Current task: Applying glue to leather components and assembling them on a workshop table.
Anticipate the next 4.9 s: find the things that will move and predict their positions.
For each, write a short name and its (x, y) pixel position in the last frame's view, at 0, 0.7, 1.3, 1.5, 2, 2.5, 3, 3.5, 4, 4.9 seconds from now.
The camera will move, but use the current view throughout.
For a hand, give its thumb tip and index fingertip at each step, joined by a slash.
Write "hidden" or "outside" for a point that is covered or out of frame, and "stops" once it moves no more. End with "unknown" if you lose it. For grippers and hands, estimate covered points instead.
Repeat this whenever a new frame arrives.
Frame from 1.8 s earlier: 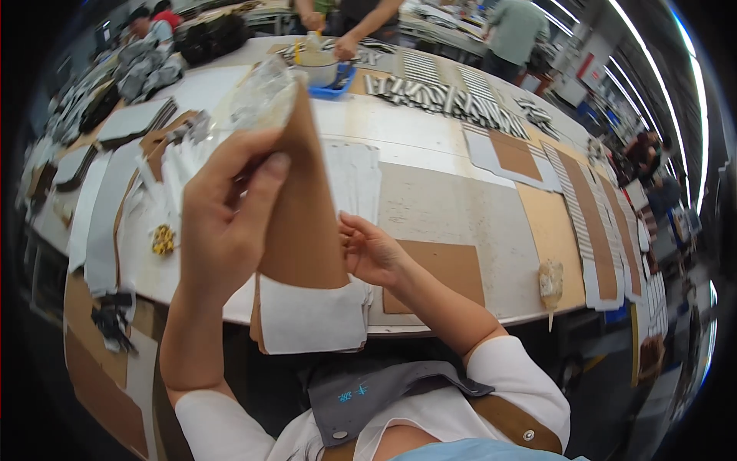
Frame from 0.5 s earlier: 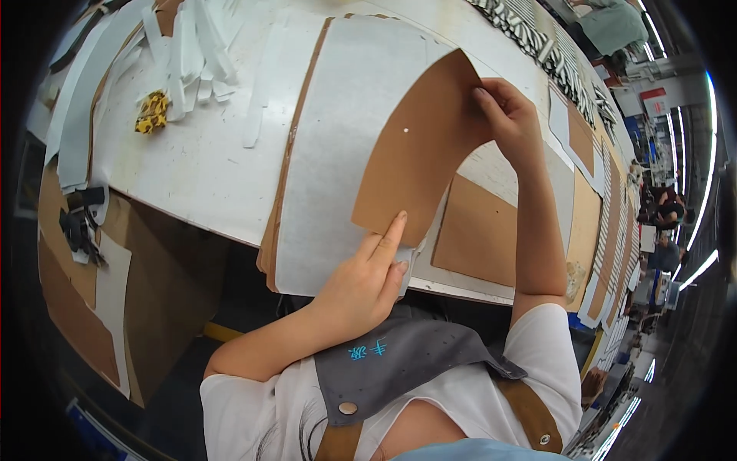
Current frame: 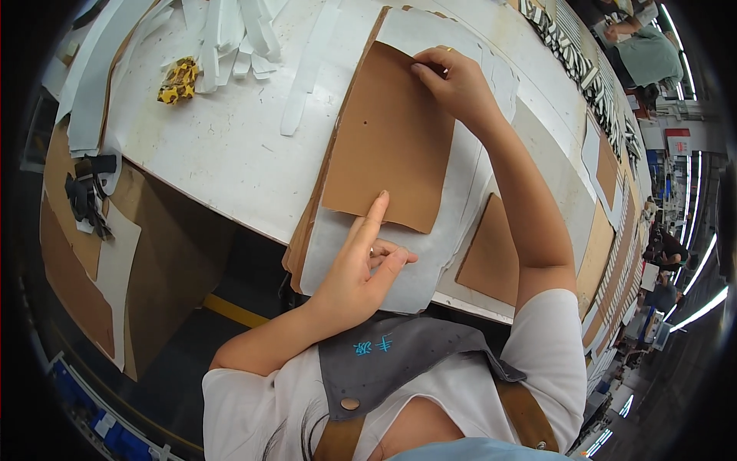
left hand: (399, 254)/(381, 197) (399, 246)/(384, 195) (399, 246)/(382, 197) (401, 248)/(385, 198) (403, 246)/(387, 198) (399, 244)/(385, 197) (396, 249)/(390, 203) (397, 240)/(396, 191) (390, 240)/(387, 192) (390, 249)/(395, 214)
right hand: (420, 68)/(416, 64) (418, 70)/(415, 61) (417, 74)/(414, 57) (418, 73)/(414, 55) (419, 74)/(406, 67) (408, 116)/(394, 106) (409, 152)/(377, 136) (408, 150)/(377, 131) (375, 120)/(365, 99) (381, 154)/(363, 138)

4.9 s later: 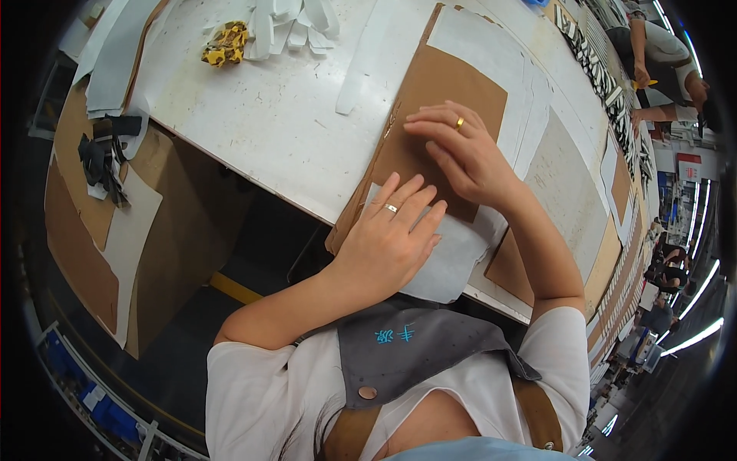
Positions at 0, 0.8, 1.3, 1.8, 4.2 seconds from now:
glue squeeze bottle: hidden hidden (571, 321) (606, 136) (488, 44)
left hand: (431, 239)/(440, 205) (370, 160)/(379, 127) (383, 55)/(398, 49) (377, 56)/(386, 54) (381, 68)/(388, 63)
right hand: (431, 145)/(416, 127) (603, 185)/(611, 173) (582, 305)/(578, 320) (632, 159)/(611, 137) (503, 25)/(495, 29)

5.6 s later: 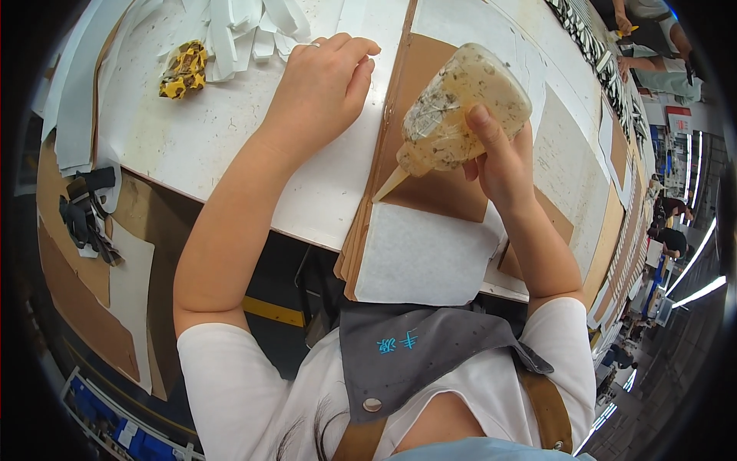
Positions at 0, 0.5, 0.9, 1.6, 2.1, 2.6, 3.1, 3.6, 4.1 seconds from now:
brown leather rectangle: (435, 133) (435, 133) (435, 133) (435, 133) (435, 133) (435, 133) (446, 128) (475, 135) (518, 157)
white-backed leather panel: (439, 144) (439, 144) (439, 144) (439, 144) (439, 144) (439, 144) (437, 150) (460, 154) (486, 178)
glue squeeze bottle: (463, 112) (505, 51) (486, 53) (503, 5) (620, 203) (582, 281) (591, 291) stops
left hand: (366, 62)/(370, 53) (348, 45)/(356, 30) (351, 48)/(357, 36) (346, 46)/(353, 30) (284, 42)/(294, 12) (383, 304)/(391, 295) (386, 267)/(414, 277) (434, 271)/(435, 253) (471, 385)/(503, 313)
right hand: (469, 103)/(464, 86) (529, 43)/(510, 38) (503, 40)/(502, 33) (501, 4)/(522, 2) (633, 191)/(625, 182) (594, 255)/(612, 253) (550, 245)/(554, 225) (522, 221)/(497, 213) (576, 145)/(575, 126)

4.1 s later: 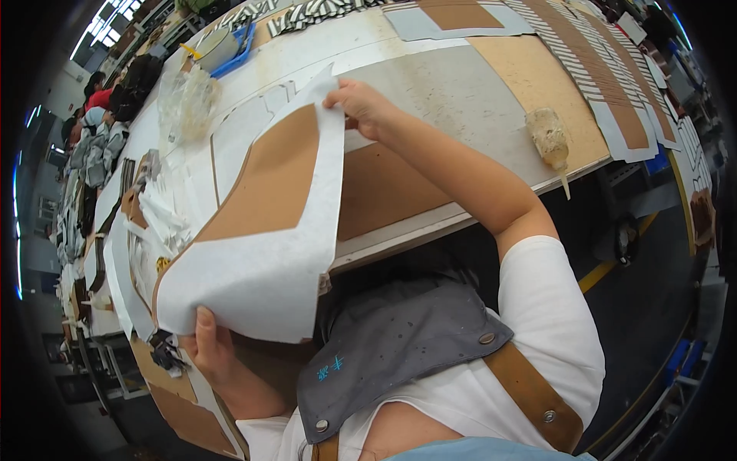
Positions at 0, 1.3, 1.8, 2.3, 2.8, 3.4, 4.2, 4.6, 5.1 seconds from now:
brown leather rectangle: (271, 179) (469, 28) (471, 29) (469, 29) (466, 20) stops
white-backed leather panel: (271, 207) (467, 38) (467, 38) (464, 38) (463, 27) stops
glue squeeze bottle: (548, 138) (548, 138) (548, 138) (548, 138) (548, 138) (539, 141) (314, 110) (299, 121) (290, 124)
left hand: (195, 313)/(180, 277) (401, 33)/(392, 17) (403, 34)/(389, 25) (390, 29)/(380, 30) (324, 98)/(328, 94) (349, 210)/(343, 188) (350, 196)/(348, 183) (355, 196)/(350, 184) (358, 197)/(351, 183)
right hand: (324, 103)/(319, 93) (524, 45)/(542, 43) (528, 46)/(545, 47) (526, 39)/(541, 51) (552, 59)/(557, 64) (530, 116)/(543, 121) (332, 103)/(349, 73) (319, 122)/(335, 79) (314, 117)/(325, 81)

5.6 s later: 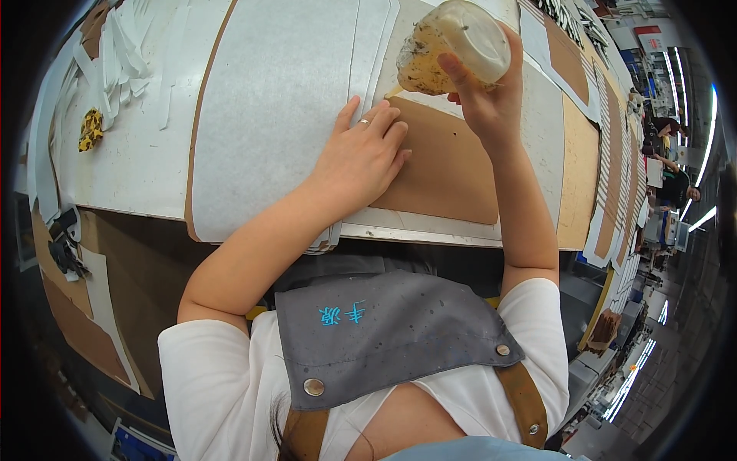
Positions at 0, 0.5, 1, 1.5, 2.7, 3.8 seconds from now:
glue squeeze bottle: (453, 51) (468, 63) (485, 74) (521, 100) (585, 48) outside
right hand: (439, 57)/(476, 25) (455, 71)/(494, 37) (472, 83)/(513, 51) (511, 106)/(550, 85) (607, 58)/(586, 40) outside

